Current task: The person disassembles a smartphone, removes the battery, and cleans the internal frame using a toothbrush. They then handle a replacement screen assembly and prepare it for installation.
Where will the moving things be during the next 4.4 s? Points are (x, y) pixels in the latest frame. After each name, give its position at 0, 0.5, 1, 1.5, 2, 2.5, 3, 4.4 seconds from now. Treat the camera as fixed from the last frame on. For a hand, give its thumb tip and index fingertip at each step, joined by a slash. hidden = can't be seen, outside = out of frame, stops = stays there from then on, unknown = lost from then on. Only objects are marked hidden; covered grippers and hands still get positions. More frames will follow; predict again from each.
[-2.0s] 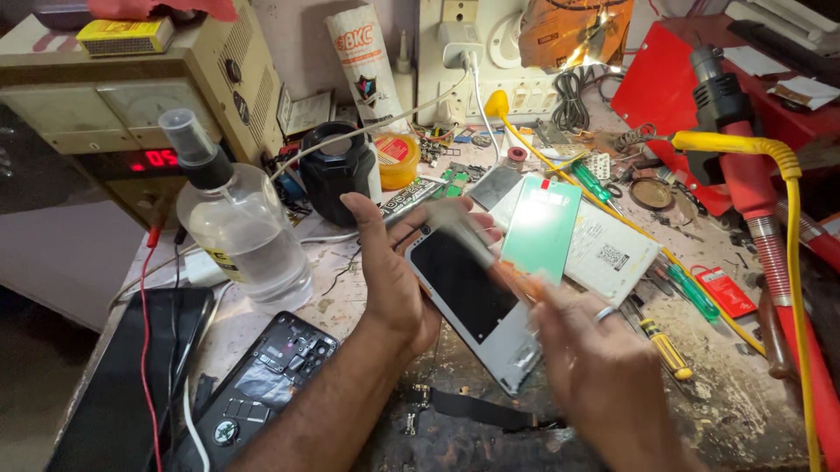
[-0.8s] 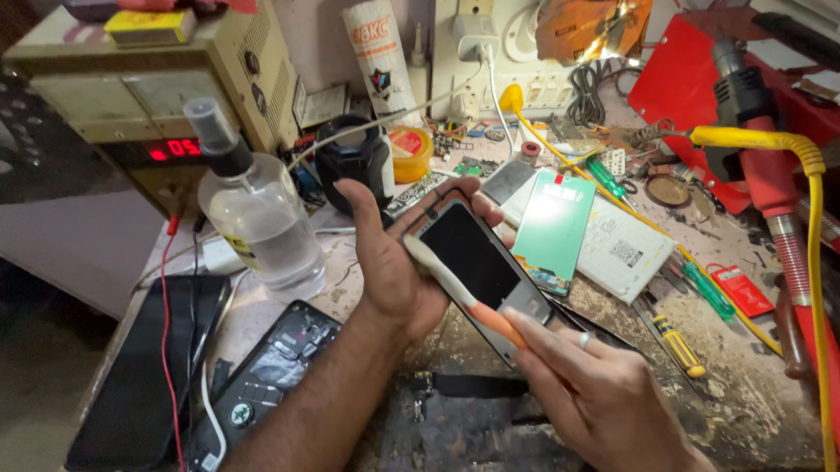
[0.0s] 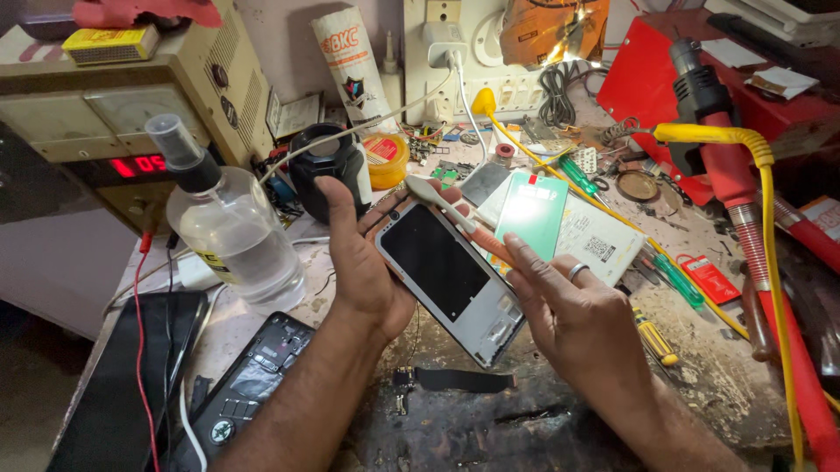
smartphone frame with black and silver interior: (448, 278) (425, 271) (420, 264) (439, 267) (434, 257) (429, 258) (414, 264) (424, 268)
orange and white toothbrush: (491, 244) (543, 300) (568, 381) (483, 292) (551, 278) (566, 243) (561, 289) (446, 278)
left hand: (312, 181)/(440, 186) (286, 174)/(408, 184) (275, 172)/(393, 181) (301, 177)/(418, 182) (291, 168)/(413, 169) (282, 170)/(404, 171) (269, 175)/(390, 180) (276, 176)/(409, 177)
right hand: (514, 286)/(509, 237) (582, 343)/(572, 291) (615, 411)/(597, 363) (523, 332)/(510, 288) (595, 306)/(577, 265) (602, 266)/(588, 231) (600, 310)/(577, 273) (491, 305)/(473, 263)

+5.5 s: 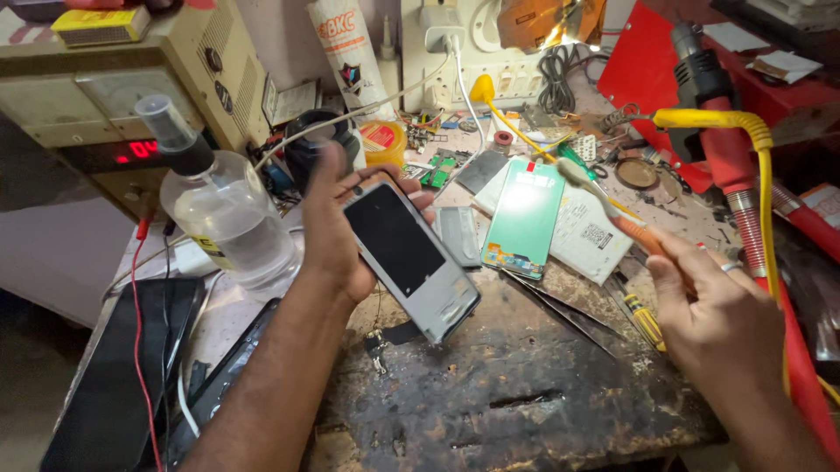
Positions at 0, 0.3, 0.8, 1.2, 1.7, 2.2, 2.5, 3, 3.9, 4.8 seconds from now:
smartphone frame with black and silver interior: (407, 254) (419, 261) (426, 273) (439, 287) stops
orange and white toothbrush: (633, 228) (651, 208) (606, 200) stops
green-backed replacement screen: (524, 216) (524, 216) (524, 216) (526, 215) (515, 182) (445, 173) (434, 157) (436, 144) (445, 157) (451, 162)
left hand: (321, 145)/(390, 173) (383, 199)/(401, 182) (411, 206)/(402, 200) (435, 231)/(422, 223) (434, 176)/(461, 179) (391, 153)/(472, 159) (361, 154)/(459, 161) (383, 152)/(468, 163) (400, 163)/(479, 176) (410, 163)/(485, 183)
right hand: (654, 266)/(657, 232) (661, 237)/(655, 201) (551, 242)/(571, 222) (541, 240)/(567, 208) (553, 210)/(548, 180) (502, 212)/(491, 194) (485, 248)/(475, 205) (482, 243)/(473, 217) (477, 254)/(475, 234) (473, 257)/(468, 230)

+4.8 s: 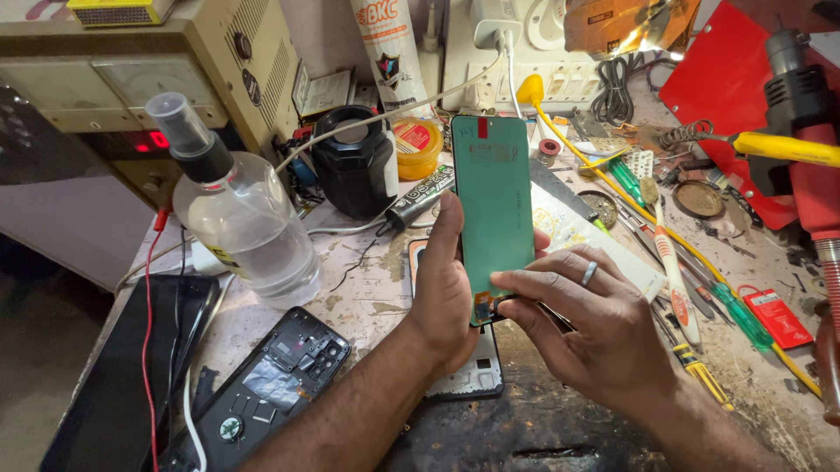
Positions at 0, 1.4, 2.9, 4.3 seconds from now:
green-backed replacement screen: (495, 216) (479, 209) (494, 216) (503, 218)
left hand: (439, 192)/(524, 219) (425, 189)/(510, 207) (418, 200)/(525, 227) (555, 287)/(494, 155)
right hand: (503, 307)/(500, 277) (512, 300)/(512, 282) (492, 311)/(504, 293) (537, 277)/(544, 258)

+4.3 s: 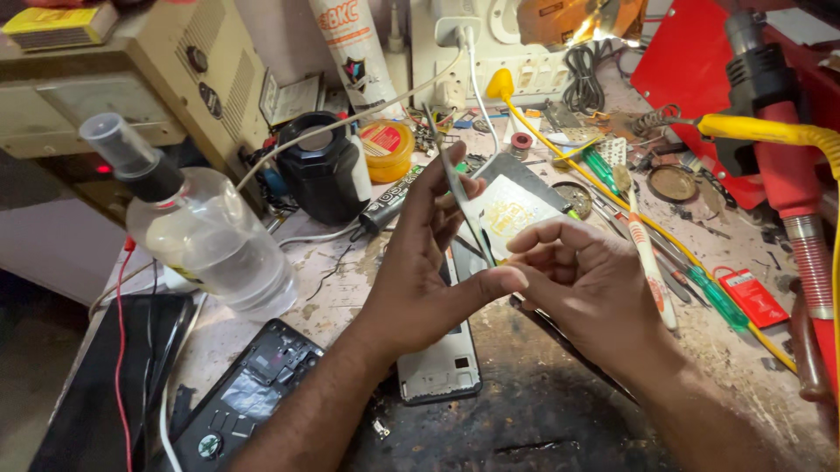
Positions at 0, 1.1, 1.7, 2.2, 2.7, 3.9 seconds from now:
green-backed replacement screen: (467, 216) (489, 266) (482, 260) (523, 299) (514, 301) (529, 310)
left hand: (518, 284)/(451, 154) (534, 307)/(494, 171) (537, 310)/(489, 168) (542, 326)/(528, 199) (546, 327)/(527, 200) (547, 329)/(537, 202)
right hand: (507, 273)/(515, 253) (526, 260)/(541, 220) (531, 262)/(548, 219) (531, 250)/(549, 227) (538, 246)/(565, 210) (537, 242)/(564, 203)

